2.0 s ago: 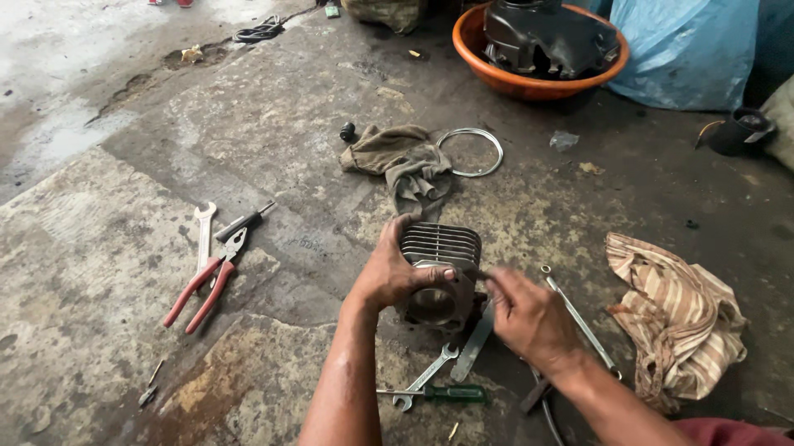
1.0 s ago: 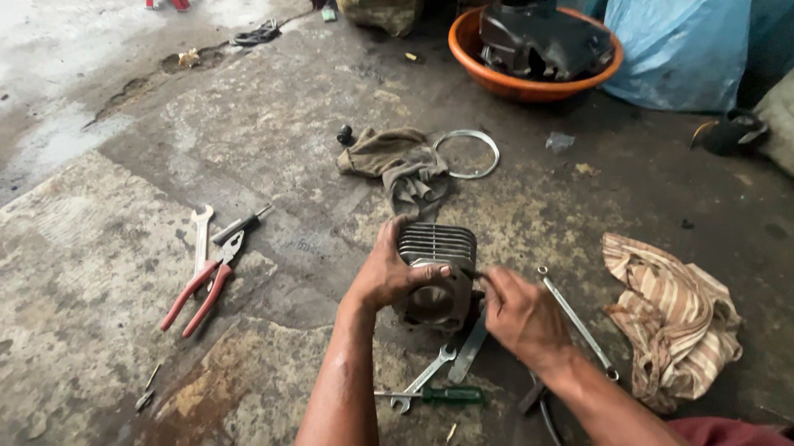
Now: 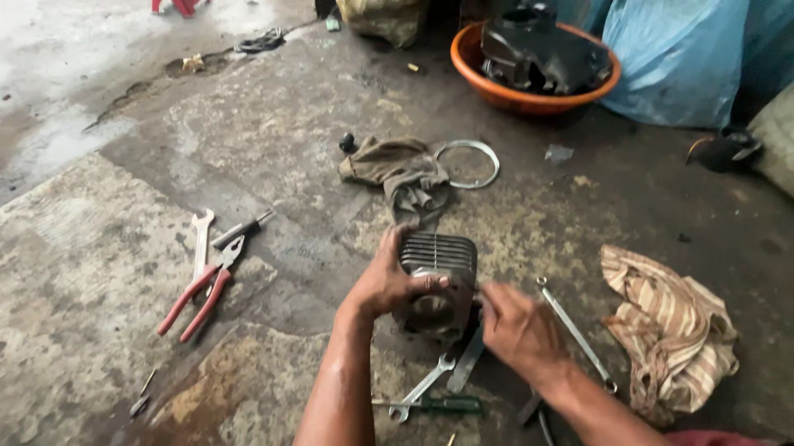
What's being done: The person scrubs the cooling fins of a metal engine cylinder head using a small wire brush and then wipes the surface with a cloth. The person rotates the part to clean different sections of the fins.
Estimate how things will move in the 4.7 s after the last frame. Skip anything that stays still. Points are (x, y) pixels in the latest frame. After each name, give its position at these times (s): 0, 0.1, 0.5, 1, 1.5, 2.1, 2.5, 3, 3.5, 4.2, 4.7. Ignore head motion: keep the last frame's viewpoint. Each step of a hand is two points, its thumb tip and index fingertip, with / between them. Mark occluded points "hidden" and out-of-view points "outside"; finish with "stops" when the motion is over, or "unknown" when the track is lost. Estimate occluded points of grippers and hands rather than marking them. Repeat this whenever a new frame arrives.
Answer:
small dark scrubbing tool: (479, 295) (479, 283) (484, 297) (465, 245) (452, 249) (477, 232) (444, 242) (447, 234) (454, 237) (464, 241) hidden
right hand: (485, 296)/(484, 286) (484, 298)/(484, 288) (486, 299)/(484, 289) (477, 248)/(474, 241) (458, 248)/(467, 254) (488, 231)/(488, 223) (458, 242)/(447, 233) (460, 234)/(451, 232) (456, 236)/(447, 231) (481, 247)/(465, 241) (486, 238)/(476, 239)

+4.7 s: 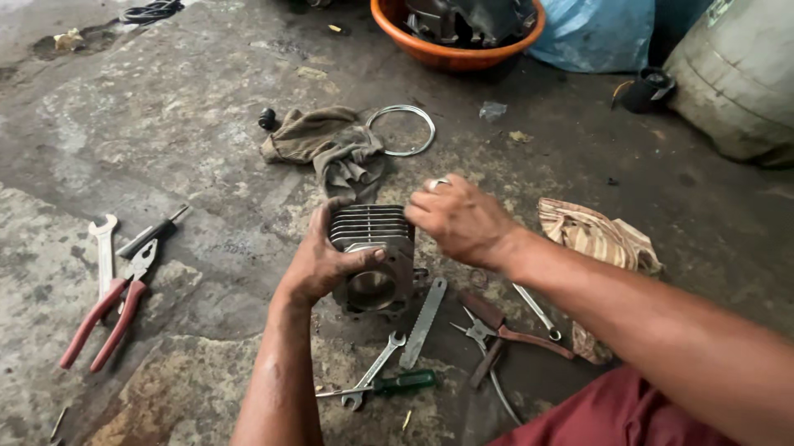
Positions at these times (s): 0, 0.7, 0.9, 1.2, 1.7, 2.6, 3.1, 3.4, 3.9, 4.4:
small dark scrubbing tool: hidden hidden hidden (446, 210) (424, 219) (420, 212) (403, 207) (412, 207) (398, 202) hidden
right hand: (424, 213)/(414, 216) (404, 223)/(401, 225) (394, 218)/(392, 223) (450, 207)/(445, 202) (431, 219)/(431, 216) (426, 212)/(423, 209) (410, 207)/(409, 206) (420, 210)/(411, 194) (406, 212)/(401, 201) (408, 212)/(406, 209)

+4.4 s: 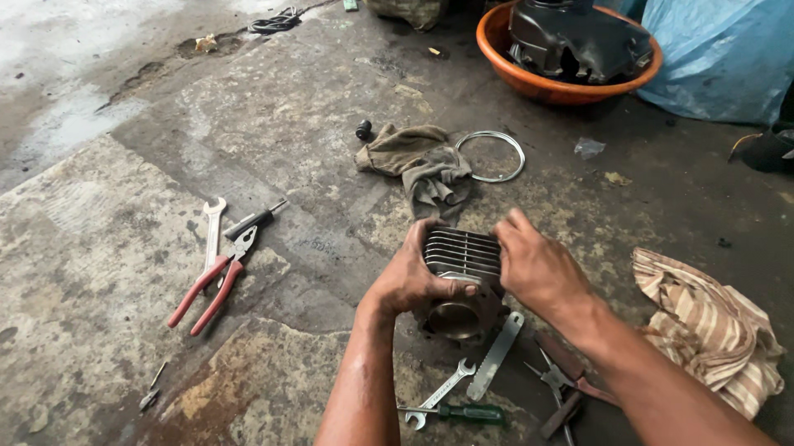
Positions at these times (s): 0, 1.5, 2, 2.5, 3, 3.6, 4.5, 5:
small dark scrubbing tool: hidden hidden (510, 244) (499, 237) (479, 234) (484, 235) hidden hidden
right hand: (503, 243)/(499, 240) (497, 238)/(495, 237) (513, 247)/(510, 245) (502, 243)/(499, 240) (490, 240)/(487, 237) (490, 236)/(495, 234) (491, 230)/(493, 232) (620, 284)/(617, 281)

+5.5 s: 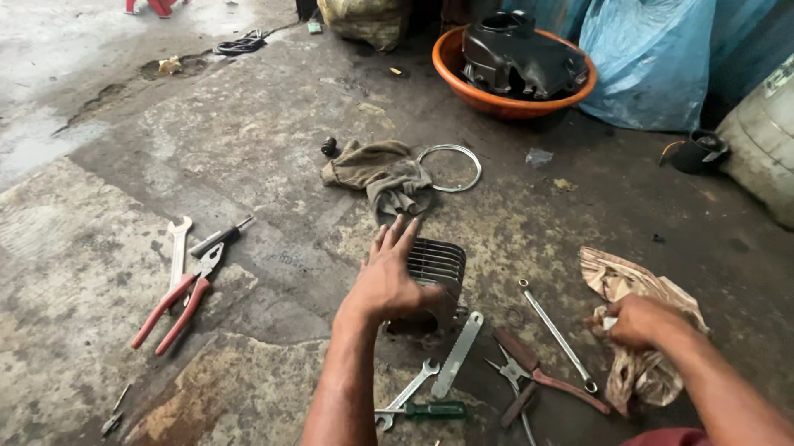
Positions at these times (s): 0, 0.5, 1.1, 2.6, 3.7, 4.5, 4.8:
small dark scrubbing tool: hidden (481, 226) (453, 244) (478, 246) (488, 262) (436, 246) (488, 276)
beige striped cloth: (643, 325) (488, 285) (463, 299) (502, 312) (508, 300) (514, 295) (518, 302)
left hand: (439, 296)/(412, 215) (449, 289)/(407, 208) (449, 296)/(415, 210) (447, 299)/(419, 216) (442, 298)/(420, 210) (439, 294)/(416, 204) (442, 288)/(402, 200)
right hand: (611, 337)/(603, 319) (467, 236)/(472, 229) (449, 245)/(434, 223) (460, 246)/(458, 235) (473, 268)/(466, 255) (443, 246)/(432, 237) (497, 280)/(485, 259)

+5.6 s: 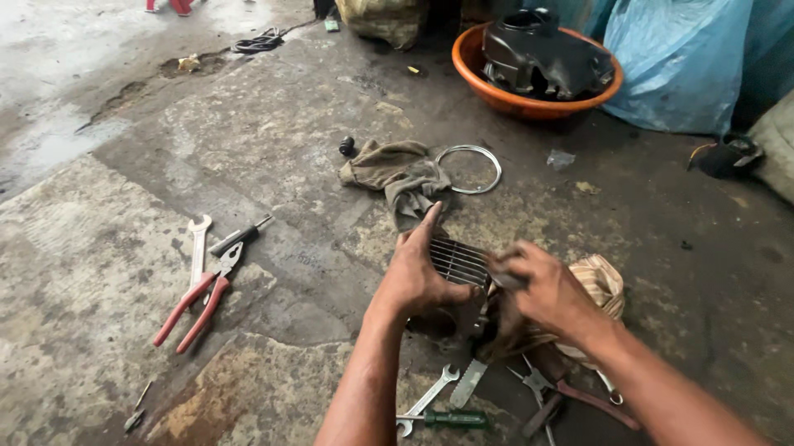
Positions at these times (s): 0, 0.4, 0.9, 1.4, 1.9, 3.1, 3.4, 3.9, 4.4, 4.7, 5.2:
small dark scrubbing tool: (507, 279) (466, 249) (454, 252) (487, 253) (522, 255) (500, 261) (476, 246) (484, 251) (569, 283) (577, 314) (469, 245)
beige striped cloth: (555, 310) (553, 306) (552, 303) (549, 311) (551, 329) (551, 329) (551, 329) (551, 329) (551, 329) (553, 322) (547, 309)
left hand: (466, 291)/(433, 199) (466, 295)/(436, 203) (464, 298)/(442, 205) (470, 290)/(435, 202) (470, 285)/(430, 223) (473, 288)/(439, 226) (469, 287)/(440, 227) (468, 287)/(439, 230) (471, 286)/(434, 227) stops
right hand: (509, 288)/(492, 270) (462, 252)/(463, 239) (469, 249)/(459, 242) (543, 322)/(534, 297) (515, 260)/(515, 245) (493, 262)/(498, 253) (479, 252)/(482, 247) (483, 250)/(483, 243) (575, 290)/(560, 268) (563, 327)/(563, 306) (463, 246)/(464, 236)

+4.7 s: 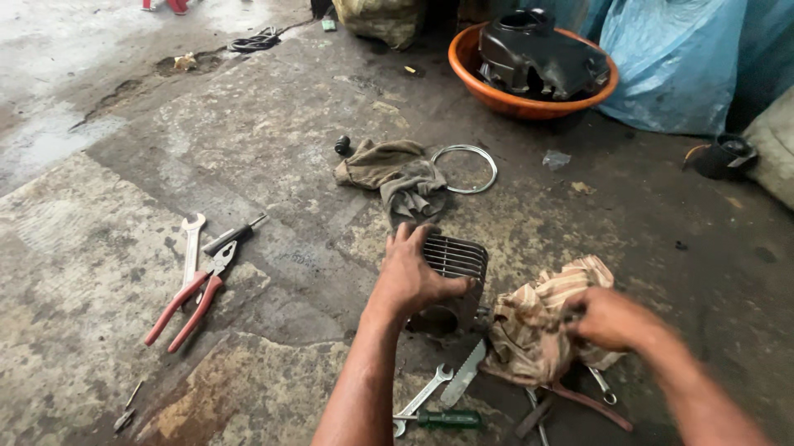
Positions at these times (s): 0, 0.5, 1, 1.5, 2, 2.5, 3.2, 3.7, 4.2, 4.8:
small dark scrubbing tool: (573, 315) (465, 245) (461, 238) (454, 231) (486, 255) (486, 259) (475, 253) (496, 267) (496, 259) (497, 249)
beige striped cloth: (548, 322) (541, 309) (540, 309) (539, 309) (545, 307) (540, 310) (546, 303) (547, 309) (560, 317) (543, 318)
left hand: (464, 285)/(428, 226) (464, 284)/(429, 224) (463, 285)/(430, 222) (461, 285)/(433, 225) (470, 290)/(439, 225) (475, 299)/(453, 229) (462, 287)/(444, 231) stops
right hand: (559, 328)/(559, 306) (458, 246)/(460, 236) (457, 246)/(454, 238) (447, 240)/(443, 228) (488, 257)/(474, 248) (500, 272)/(481, 251) (461, 258)/(455, 247) (492, 270)/(479, 255) (508, 312)/(494, 292) (509, 259)/(497, 243)

